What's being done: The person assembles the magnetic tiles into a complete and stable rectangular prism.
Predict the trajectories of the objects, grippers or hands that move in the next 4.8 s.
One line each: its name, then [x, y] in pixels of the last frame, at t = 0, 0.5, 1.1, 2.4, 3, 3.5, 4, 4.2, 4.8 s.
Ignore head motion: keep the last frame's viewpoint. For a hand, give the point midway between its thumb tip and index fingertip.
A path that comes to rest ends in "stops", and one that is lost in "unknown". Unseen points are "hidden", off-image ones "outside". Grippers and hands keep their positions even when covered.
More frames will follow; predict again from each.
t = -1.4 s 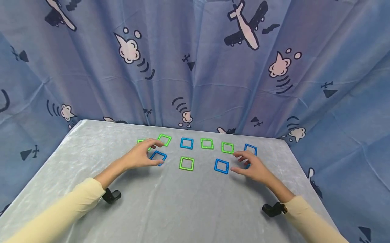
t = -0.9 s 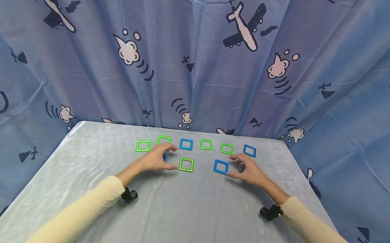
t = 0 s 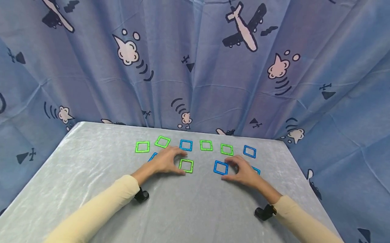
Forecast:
blue square magnetic tile: [221, 167] [221, 168] [221, 168] [208, 165] [205, 166] stops
left hand: [193, 164] [193, 165] [193, 164] [196, 164] [197, 164] [197, 166] [194, 163] [189, 162] [165, 158]
right hand: [229, 169] [229, 169] [229, 169] [216, 166] [213, 167] stops

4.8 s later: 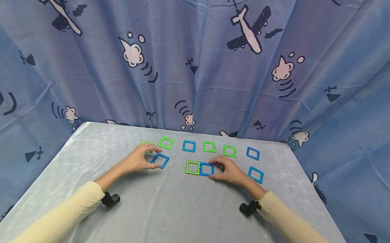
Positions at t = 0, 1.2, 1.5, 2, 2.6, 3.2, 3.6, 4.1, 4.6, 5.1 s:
blue square magnetic tile: [160, 161] [160, 161] [160, 160] [159, 160] [159, 159] [160, 160] [163, 160] [166, 160] [169, 160] [171, 161]
left hand: [168, 159] [166, 159] [166, 159] [166, 159] [165, 158] [166, 160] [169, 160] [172, 159] [174, 159] [177, 159]

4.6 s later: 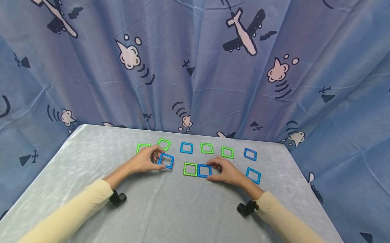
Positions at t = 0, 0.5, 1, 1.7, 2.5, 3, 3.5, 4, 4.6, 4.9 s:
blue square magnetic tile: [166, 161] [168, 162] [170, 163] [174, 164] [178, 164] [181, 164] stops
left hand: [172, 160] [174, 161] [178, 161] [182, 162] [186, 163] [188, 163] [191, 162] stops

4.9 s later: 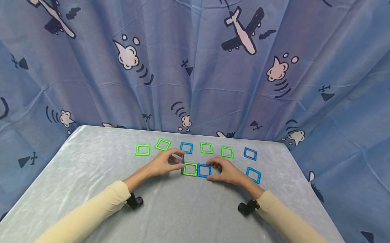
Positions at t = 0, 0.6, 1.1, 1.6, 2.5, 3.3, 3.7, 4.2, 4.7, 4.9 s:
blue square magnetic tile: [254, 175] [254, 175] [254, 175] [254, 175] [254, 175] [254, 175] [254, 173] [251, 165] [240, 163] [235, 163]
right hand: [213, 171] [224, 168] [234, 170] [249, 173] [262, 180] [261, 181] [263, 178] [261, 168] [250, 164] [246, 164]

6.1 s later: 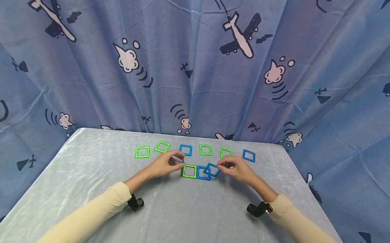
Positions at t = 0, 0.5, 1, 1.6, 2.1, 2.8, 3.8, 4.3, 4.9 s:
blue square magnetic tile: [212, 171] [204, 171] [197, 174] [193, 175] [191, 174] stops
right hand: [224, 167] [216, 167] [208, 169] [204, 169] [202, 170] stops

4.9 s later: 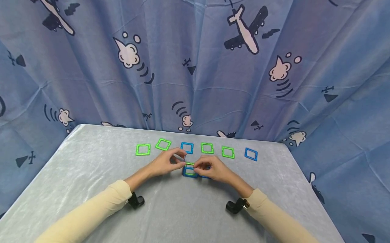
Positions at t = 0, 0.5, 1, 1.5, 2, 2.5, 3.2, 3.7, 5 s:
right hand: [201, 169] [205, 169] [219, 165] [238, 164] [252, 161] [258, 160] [259, 156] [259, 158] [262, 156]

